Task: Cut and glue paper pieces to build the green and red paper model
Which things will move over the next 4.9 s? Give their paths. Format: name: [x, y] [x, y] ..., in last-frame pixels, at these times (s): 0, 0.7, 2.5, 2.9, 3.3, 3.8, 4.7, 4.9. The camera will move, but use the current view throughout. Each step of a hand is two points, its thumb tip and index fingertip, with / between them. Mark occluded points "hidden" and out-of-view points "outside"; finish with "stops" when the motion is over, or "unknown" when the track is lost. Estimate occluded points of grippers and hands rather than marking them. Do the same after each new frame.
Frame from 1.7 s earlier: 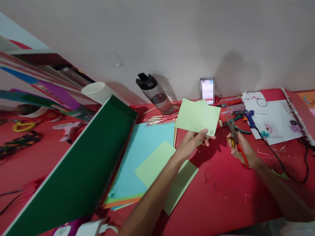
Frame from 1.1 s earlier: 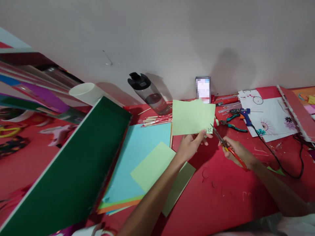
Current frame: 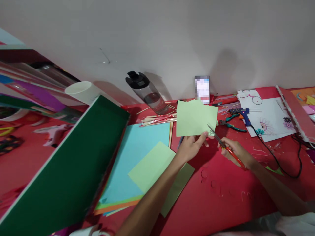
light green paper sheet with small drawn shape: [196, 119] [196, 119] [195, 123] [203, 125] [206, 125] stops
scissors with red and yellow handles: [223, 146] [223, 145] [227, 142] [230, 138] [231, 137] stops
left hand: [208, 131]/[207, 147] [208, 131]/[208, 147] [179, 120]/[191, 116] [198, 129]/[197, 126] [203, 130]/[198, 136] [203, 130]/[202, 130] [203, 131]/[200, 135] [203, 131]/[200, 135]
right hand: [218, 151]/[220, 150] [216, 152]/[220, 150] [223, 147]/[223, 146] [228, 139]/[224, 141] [230, 139]/[225, 139] [230, 139]/[225, 138] [229, 137]/[225, 138] [229, 136]/[226, 138]

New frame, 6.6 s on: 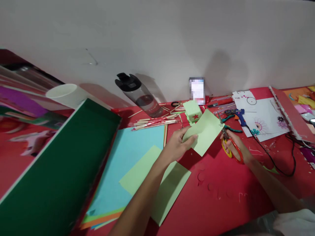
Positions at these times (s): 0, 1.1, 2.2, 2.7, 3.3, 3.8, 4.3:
light green paper sheet with small drawn shape: [204, 132] [205, 136] [186, 111] [161, 108] [168, 109] stops
scissors with red and yellow handles: [227, 138] [229, 136] [216, 123] [200, 139] [201, 137] stops
left hand: [199, 135]/[200, 132] [195, 132]/[199, 129] [199, 129]/[197, 141] [183, 121]/[184, 130] [190, 125]/[190, 138] stops
right hand: [225, 140]/[221, 140] [218, 144]/[223, 136] [202, 128]/[209, 122] [193, 147]/[196, 144] [193, 143]/[197, 142] stops

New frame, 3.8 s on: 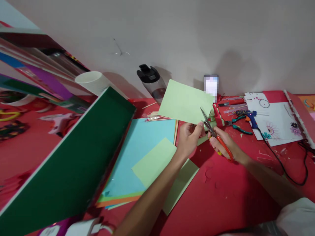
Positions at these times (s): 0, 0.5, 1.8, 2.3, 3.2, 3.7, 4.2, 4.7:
light green paper sheet with small drawn shape: [186, 103] [186, 102] [204, 110] stops
left hand: [204, 122]/[203, 135] [204, 121]/[202, 134] [202, 121]/[198, 126] stops

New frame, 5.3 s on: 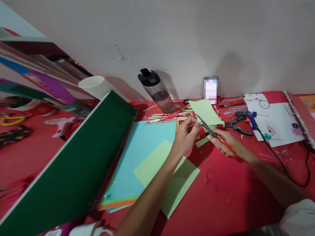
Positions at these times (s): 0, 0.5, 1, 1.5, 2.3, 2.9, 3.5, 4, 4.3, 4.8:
light green paper sheet with small drawn shape: [205, 113] [196, 112] [191, 112] [191, 112] [191, 112] [191, 112] [190, 112] [200, 112] [203, 112] [205, 113]
left hand: [200, 122]/[197, 128] [204, 124]/[197, 129] [202, 122]/[199, 134] [203, 123]/[200, 138] [204, 123]/[202, 139] [204, 123]/[201, 139] [203, 124]/[202, 138] [204, 123]/[200, 132] stops
right hand: [207, 139]/[213, 143] [209, 138]/[213, 142] [208, 139]/[212, 142] [208, 141]/[211, 141] [210, 138]/[212, 141] [209, 138]/[212, 141] [209, 140]/[214, 142] [213, 142]/[215, 142] stops

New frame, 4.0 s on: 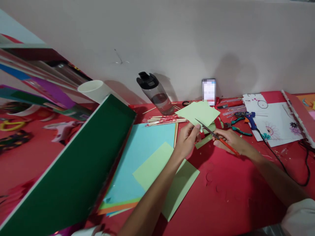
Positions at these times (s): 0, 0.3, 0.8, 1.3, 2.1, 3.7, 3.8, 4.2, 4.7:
light green paper sheet with small drawn shape: [198, 113] [202, 114] [203, 114] [203, 113] [204, 113] [206, 117] [206, 119] [211, 124] [218, 120]
scissors with red and yellow handles: [216, 136] [216, 136] [216, 136] [216, 136] [215, 136] [231, 143] [231, 142] [230, 139] [225, 138]
left hand: [202, 124]/[199, 133] [202, 123]/[198, 133] [202, 122]/[197, 133] [202, 122]/[197, 133] [201, 122]/[196, 133] [197, 120]/[191, 126] [198, 121]/[192, 126] [203, 123]/[198, 129] [203, 122]/[197, 129]
right hand: [212, 143]/[215, 143] [211, 142]/[215, 143] [212, 144]/[213, 142] [212, 145]/[213, 142] [209, 144]/[214, 143] [232, 150]/[226, 152] unknown

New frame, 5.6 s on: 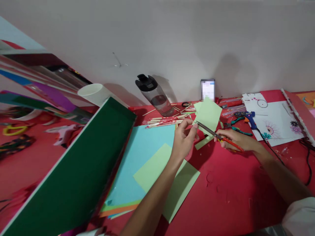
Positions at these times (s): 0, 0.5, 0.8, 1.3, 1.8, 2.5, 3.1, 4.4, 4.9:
light green paper sheet with small drawn shape: [209, 116] [205, 118] [207, 114] [210, 116] [211, 119] [212, 123] stops
left hand: [201, 122]/[195, 128] [196, 124]/[194, 126] [194, 120]/[192, 125] [197, 122]/[194, 126] [199, 122]/[192, 127] [201, 124]/[194, 129] stops
right hand: [218, 145]/[218, 144] [213, 146]/[212, 145] [211, 148]/[211, 146] [212, 148]/[210, 144] [211, 148]/[211, 144] [208, 145]/[210, 144] stops

